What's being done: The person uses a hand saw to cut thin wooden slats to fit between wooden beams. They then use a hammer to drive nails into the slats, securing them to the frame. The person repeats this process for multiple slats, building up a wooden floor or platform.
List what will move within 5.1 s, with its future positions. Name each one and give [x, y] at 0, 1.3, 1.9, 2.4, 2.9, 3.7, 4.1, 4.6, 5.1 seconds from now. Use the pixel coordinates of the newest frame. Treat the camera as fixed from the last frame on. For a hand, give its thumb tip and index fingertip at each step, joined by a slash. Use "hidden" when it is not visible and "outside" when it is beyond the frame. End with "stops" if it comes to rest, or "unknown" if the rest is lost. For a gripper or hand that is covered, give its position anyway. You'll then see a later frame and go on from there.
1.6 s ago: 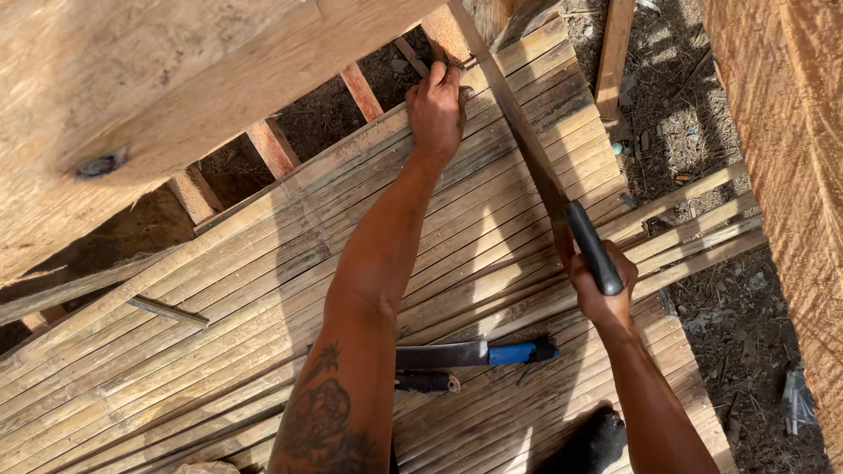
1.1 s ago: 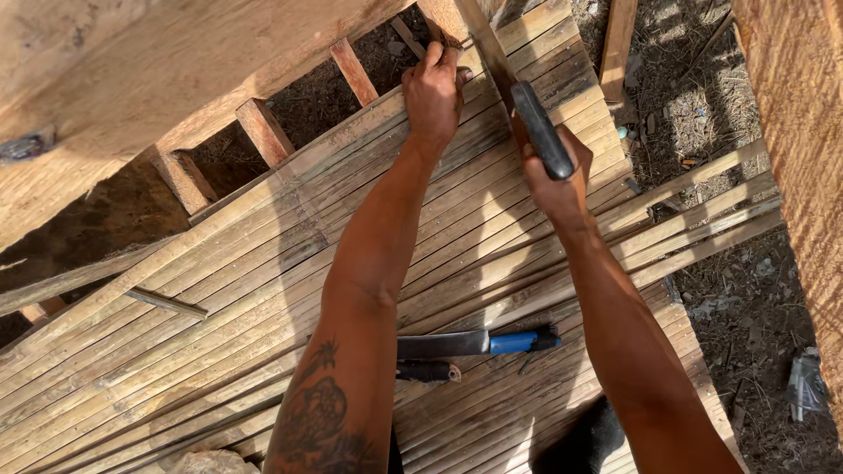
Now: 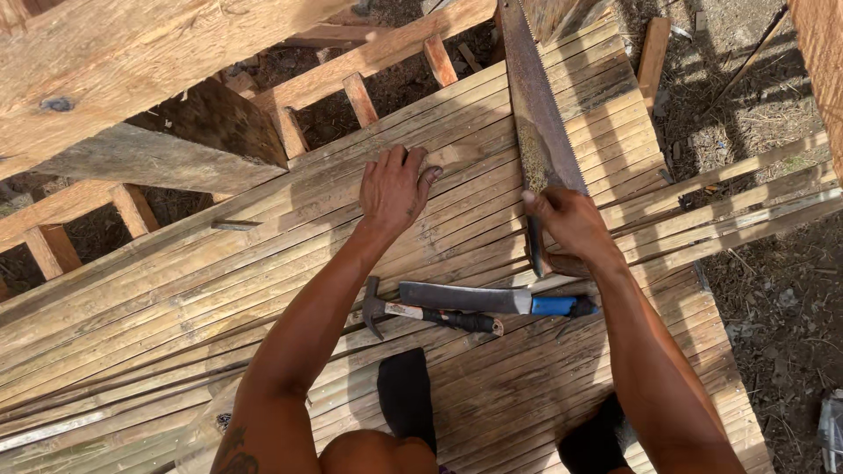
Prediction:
hand saw: [540, 138] [516, 181] [505, 199] [348, 271] [269, 260] [261, 292] [248, 262] [252, 272] [259, 272]
bamboo slat: [448, 157] [382, 148] [341, 163] [310, 171] [303, 178] [286, 188] [285, 182] [292, 194] [292, 180]
left hand: [434, 168]/[421, 152] [323, 185]/[305, 154] [226, 237]/[204, 218] [216, 227]/[180, 217] [219, 230]/[198, 228] [232, 219]/[208, 243] [233, 220]/[208, 235] [231, 220]/[206, 240] [235, 214]/[212, 238]
right hand: [516, 209]/[525, 215] [489, 200]/[508, 198] [488, 282]/[500, 272] [311, 342]/[334, 314] [322, 347]/[331, 334] [287, 355]/[293, 349] [279, 320]/[291, 323] [279, 313]/[288, 315] [286, 317]/[294, 319]

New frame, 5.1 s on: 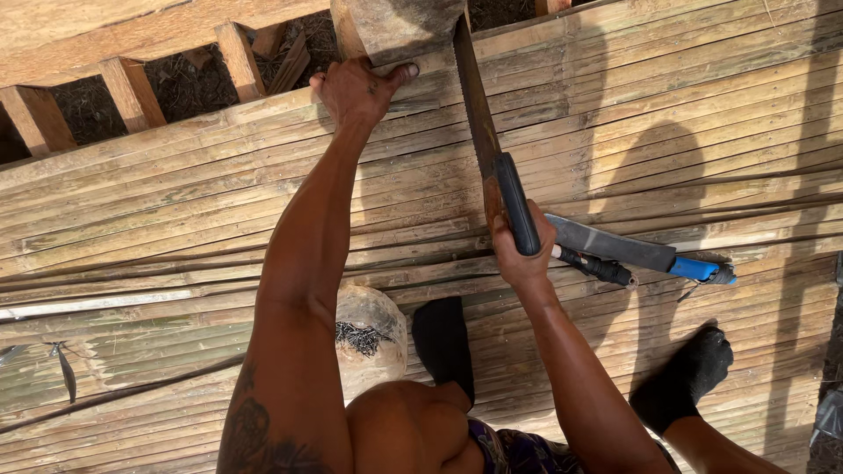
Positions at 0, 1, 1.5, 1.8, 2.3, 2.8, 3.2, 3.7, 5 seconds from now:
hand saw: [485, 138] [476, 133] [472, 86] [474, 97] [496, 162] [654, 141] [655, 136] [657, 180] [657, 180]
claw hammer: [573, 258] [573, 258] [573, 258] [573, 258] [573, 258] [573, 258] [573, 258] [573, 258] [520, 328]
clear plastic tub of nails: [366, 336] [366, 336] [366, 336] [366, 336] [366, 336] [366, 336] [366, 336] [366, 336] [340, 310]
bamboo slat: [540, 37] [536, 20] [543, 32] [543, 35] [566, 44] [599, 13] [628, 0] [711, 58] hidden
left hand: [418, 75]/[378, 100] [414, 70]/[372, 103] [415, 67]/[373, 101] [418, 77]/[377, 108] [419, 77]/[378, 108] [434, 108]/[434, 87] [482, 81]/[486, 52] [481, 171]/[463, 143] [407, 322]/[382, 297]
right hand: [496, 197]/[500, 202] [478, 195]/[481, 182] [474, 161]/[478, 165] [479, 179]/[484, 184] [506, 249]/[508, 245] [545, 195]/[587, 187] [563, 151]/[601, 122] [571, 92]/[573, 85] [479, 316]/[490, 282]

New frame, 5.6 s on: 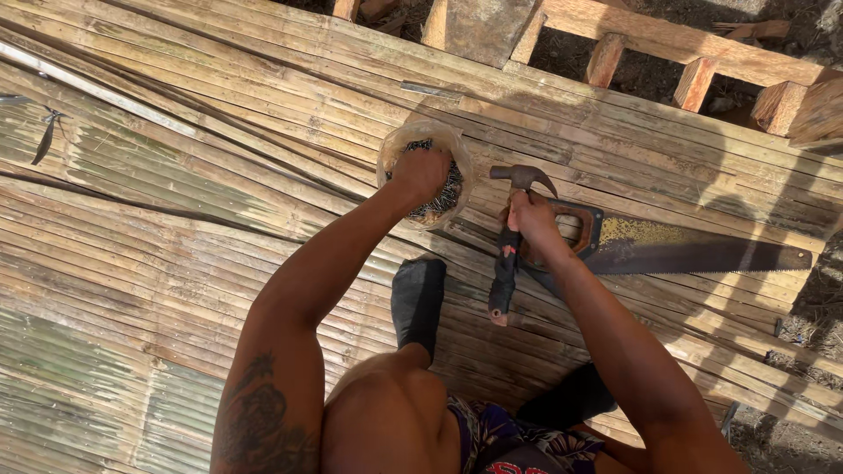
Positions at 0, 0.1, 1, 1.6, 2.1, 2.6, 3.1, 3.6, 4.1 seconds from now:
claw hammer: [511, 237] [525, 228] [706, 222] [705, 209] [715, 213] [834, 181] outside outside outside
bamboo slat: hidden hidden [674, 112] [773, 81] [744, 67] [752, 90] hidden hidden hidden
left hand: [442, 170]/[442, 165] [442, 172]/[444, 158] [652, 123]/[664, 114] [737, 66]/[734, 58] [728, 64]/[703, 68] [704, 71]/[694, 71] [684, 106]/[691, 86] [780, 125]/[781, 108] [770, 122]/[770, 114]
right hand: [514, 189]/[509, 207] [536, 178]/[528, 192] [699, 206]/[708, 200] [696, 198]/[706, 190] [712, 202]/[716, 197] [818, 177]/[809, 174] [817, 167]/[815, 172] [827, 192]/[822, 197] outside

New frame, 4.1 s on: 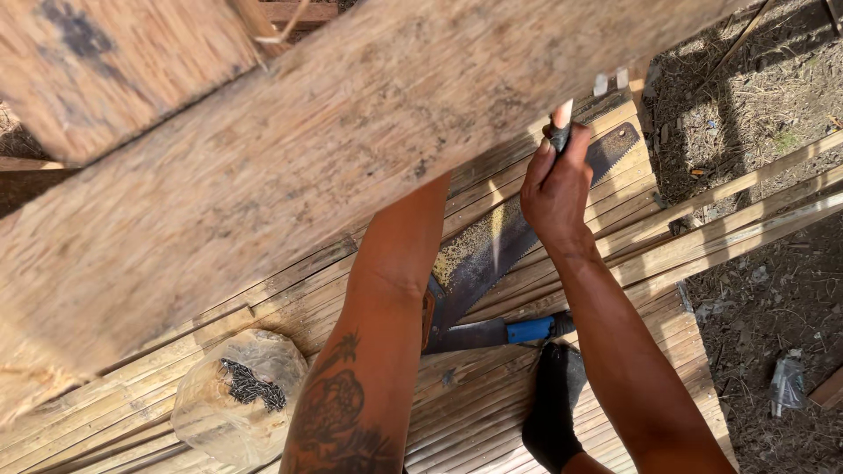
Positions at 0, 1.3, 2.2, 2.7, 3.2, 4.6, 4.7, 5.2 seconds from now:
claw hammer: [558, 132] [446, 124] [326, 268] [386, 205] [445, 146] [432, 118] [450, 120] [369, 205]
bamboo slat: hidden [310, 151] [310, 151] [310, 151] [323, 129] [349, 104] stops
left hand: [464, 70]/[460, 56] [351, 193]/[330, 156] [260, 364]/[254, 353] [288, 207]/[291, 199] [372, 88]/[370, 81] [347, 116]/[349, 111] [347, 119]/[350, 99] [261, 274]/[259, 270]
right hand: [551, 133]/[564, 115] [445, 153]/[451, 160] [336, 287]/[354, 277] [387, 233]/[401, 233] [450, 183]/[457, 184] [433, 147]/[444, 152] [433, 144]/[440, 144] [378, 224]/[393, 221]

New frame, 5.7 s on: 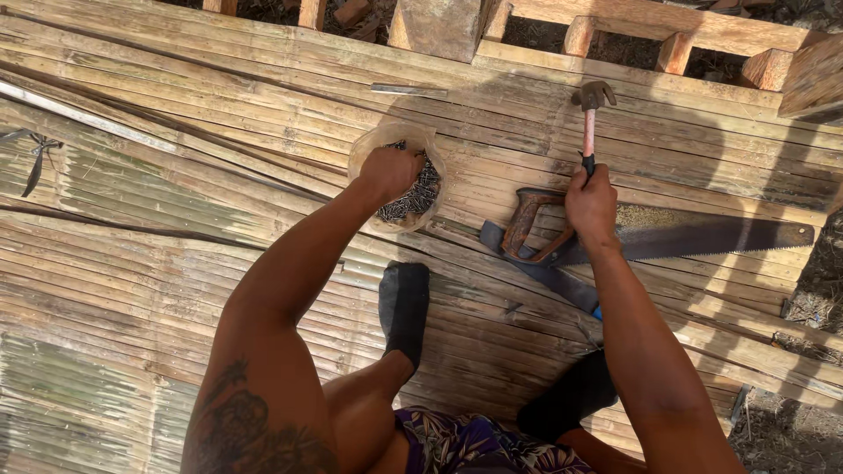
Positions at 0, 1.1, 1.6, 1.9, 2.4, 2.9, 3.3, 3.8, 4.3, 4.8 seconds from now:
claw hammer: [589, 151] [599, 146] [615, 98] [662, 123] [610, 98] [578, 116] [518, 134] [523, 132] [520, 114] [556, 61]
left hand: [412, 171]/[411, 170] [582, 43]/[582, 34] [583, 63]/[584, 52] [550, 61]/[542, 51] [541, 64]/[530, 67] [520, 71]/[539, 38] [410, 180]/[407, 178] [412, 168]/[417, 153] [441, 111]/[445, 107] [488, 38]/[483, 34]
right hand: [577, 167]/[583, 177] [585, 164]/[593, 177] [615, 124]/[618, 130] [633, 123]/[636, 116] [605, 124]/[607, 135] [572, 131]/[574, 138] [520, 154]/[533, 158] [523, 150]/[535, 154] [529, 127]/[545, 122] [562, 77]/[568, 82]

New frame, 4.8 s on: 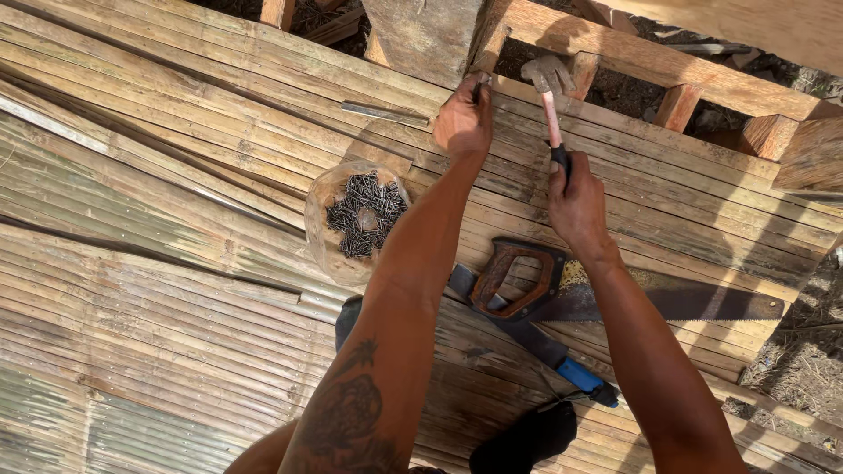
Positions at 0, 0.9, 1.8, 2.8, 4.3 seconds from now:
claw hammer: [555, 136] [556, 133] [530, 104] [480, 203] [480, 203]
left hand: [486, 89]/[482, 82] [490, 105]/[475, 96] [484, 130]/[477, 126] [286, 184]/[289, 180] [158, 210]/[161, 228]
right hand: [558, 155]/[563, 158] [546, 153]/[544, 148] [529, 141]/[533, 147] [421, 165]/[429, 154] [260, 282]/[261, 261]

